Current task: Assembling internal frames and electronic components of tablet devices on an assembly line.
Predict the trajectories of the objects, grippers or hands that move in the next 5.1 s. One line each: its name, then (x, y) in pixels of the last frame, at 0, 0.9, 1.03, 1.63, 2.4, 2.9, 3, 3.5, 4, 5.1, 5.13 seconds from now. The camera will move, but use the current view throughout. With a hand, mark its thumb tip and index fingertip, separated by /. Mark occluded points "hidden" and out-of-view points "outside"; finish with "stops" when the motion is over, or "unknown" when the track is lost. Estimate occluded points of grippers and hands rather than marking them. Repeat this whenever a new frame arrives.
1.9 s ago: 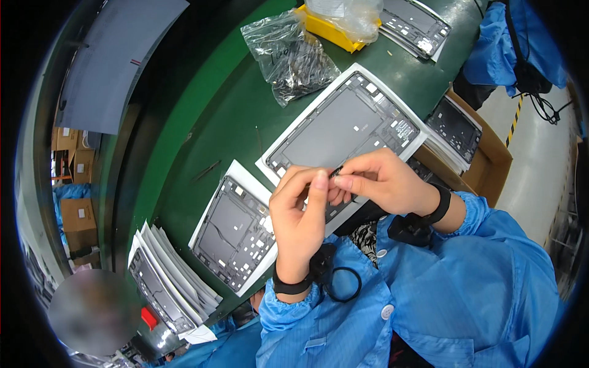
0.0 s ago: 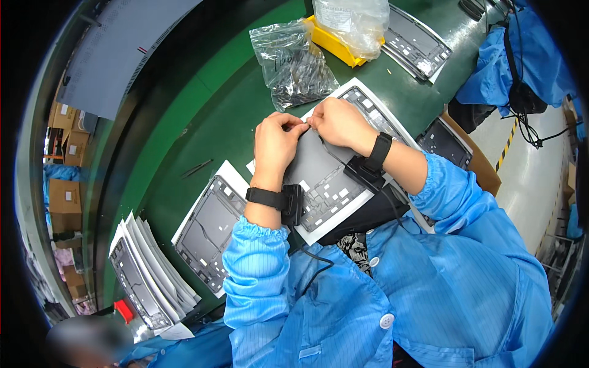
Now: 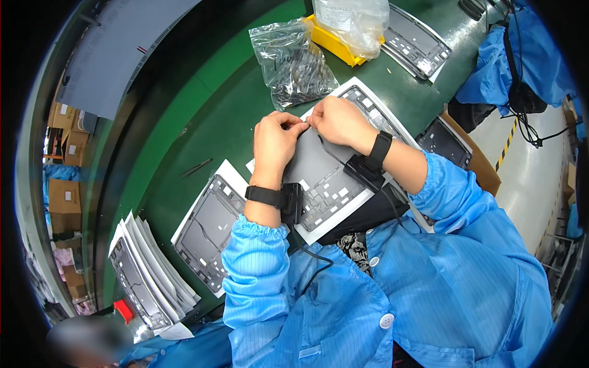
left hand: (304, 125)/(298, 122) (304, 122)/(297, 119) (303, 122)/(297, 120) (295, 124)/(293, 120) (292, 120)/(288, 117) (293, 125)/(291, 122) (294, 125)/(291, 122) (296, 121)/(291, 119) (296, 120)/(290, 117) (314, 130)/(293, 122) (317, 134)/(294, 122)
right hand: (311, 119)/(318, 122) (313, 117)/(318, 112) (313, 117)/(314, 112) (308, 116)/(310, 113) (305, 116)/(306, 111) (307, 118)/(306, 114) (305, 117)/(306, 113) (304, 117)/(304, 111) (305, 116)/(305, 113) (378, 119)/(373, 98) (384, 126)/(378, 103)

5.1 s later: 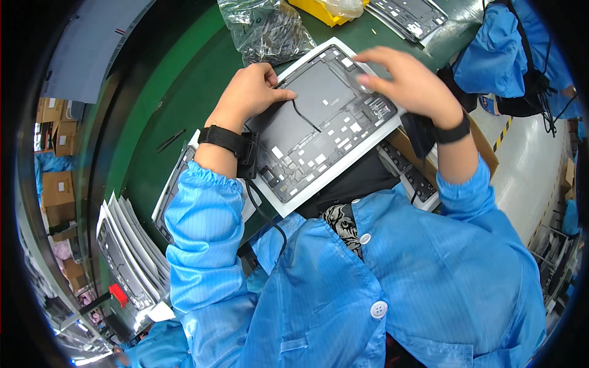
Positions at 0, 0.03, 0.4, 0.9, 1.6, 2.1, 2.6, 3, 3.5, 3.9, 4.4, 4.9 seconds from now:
gray tablet housing with white liner sheet: (318, 122) (318, 122) (318, 122) (318, 122) (318, 122) (313, 128) (326, 138) (276, 150) (180, 211) (213, 223) (180, 247) (137, 248)
thin black flex cable: (297, 110) (298, 110) (298, 112) (298, 114) (294, 110) (313, 113) (328, 118) (284, 126) (184, 183) (216, 199) (182, 222) (146, 222)
left hand: (291, 94)/(269, 87) (294, 98)/(270, 86) (297, 109)/(273, 86) (299, 115)/(273, 83) (250, 197)/(239, 195) (289, 207)/(295, 209) (302, 181)/(305, 176) (244, 197)/(245, 184) (171, 254)/(167, 238) (165, 244)/(165, 223) (133, 257)/(138, 239) (134, 261)/(131, 250)
right hand: (360, 79)/(355, 58) (367, 87)/(362, 63) (374, 114)/(369, 82) (373, 112)/(367, 81) (413, 98)/(411, 106) (408, 114)/(399, 111) (406, 108)/(400, 106) (374, 129)/(369, 115) (269, 139)/(256, 118) (229, 98)/(231, 121) (221, 182)/(215, 165) (198, 230)/(196, 220)

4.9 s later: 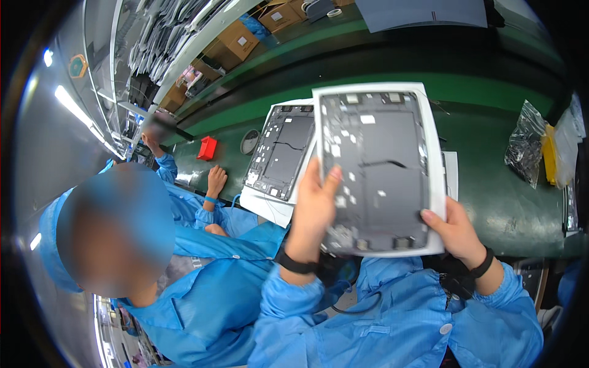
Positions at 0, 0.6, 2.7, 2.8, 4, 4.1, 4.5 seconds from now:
gray tablet housing with white liner sheet: (375, 170) (268, 149) (300, 141) stops
thin black flex cable: (388, 163) (274, 145) (311, 159) stops
left hand: (335, 167)/(335, 157) (245, 146)/(251, 142) (368, 217)/(349, 201) (368, 216)/(350, 201) (368, 225)/(355, 209) (361, 223)/(348, 209) (365, 219)/(353, 206)
right hand: (423, 214)/(417, 203) (483, 209)/(478, 214) (473, 231)/(476, 210) (472, 232)/(476, 210) (457, 233)/(460, 212) (454, 233)/(460, 215) unknown

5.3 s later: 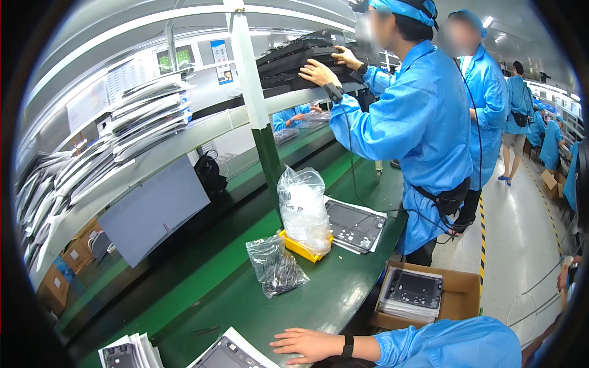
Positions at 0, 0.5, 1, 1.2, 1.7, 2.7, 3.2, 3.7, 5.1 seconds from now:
right hand: (290, 365)/(276, 352) (300, 347)/(284, 337) (288, 361)/(277, 351) (331, 294)/(329, 284) (369, 245)/(379, 231) (372, 245)/(376, 231) (371, 247)/(376, 233) (371, 248)/(375, 233) (377, 243)/(380, 231)

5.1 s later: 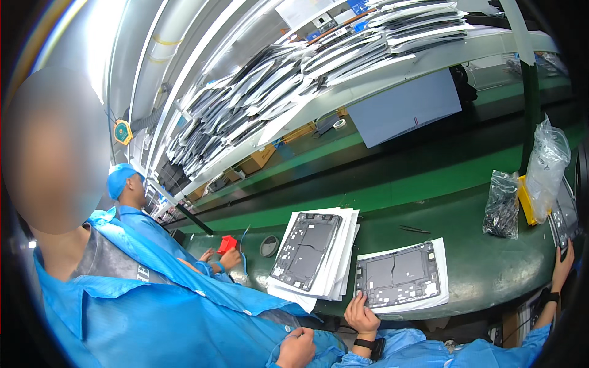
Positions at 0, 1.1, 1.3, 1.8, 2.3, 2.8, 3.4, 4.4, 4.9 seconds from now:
left hand: (370, 308)/(366, 296) (367, 307)/(366, 294) (366, 308)/(364, 295) (366, 308)/(365, 295) (366, 308)/(363, 296) (367, 309)/(364, 295) (367, 309)/(365, 298) (367, 308)/(365, 298) (511, 289)/(512, 274)

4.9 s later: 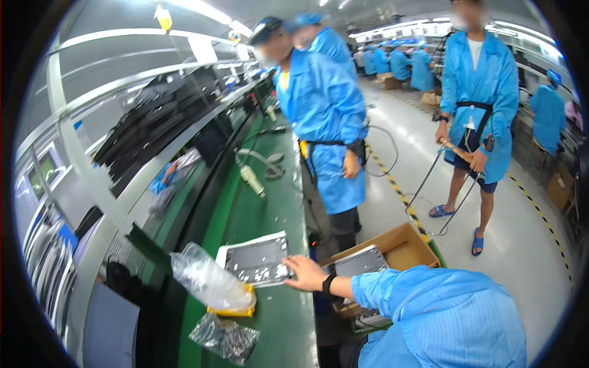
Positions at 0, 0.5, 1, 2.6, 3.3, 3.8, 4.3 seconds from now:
left hand: (310, 333)/(295, 331) (325, 326)/(310, 322) outside/(296, 367) unknown
right hand: (284, 283)/(283, 261) (285, 278)/(290, 252) (287, 278)/(292, 252) unknown

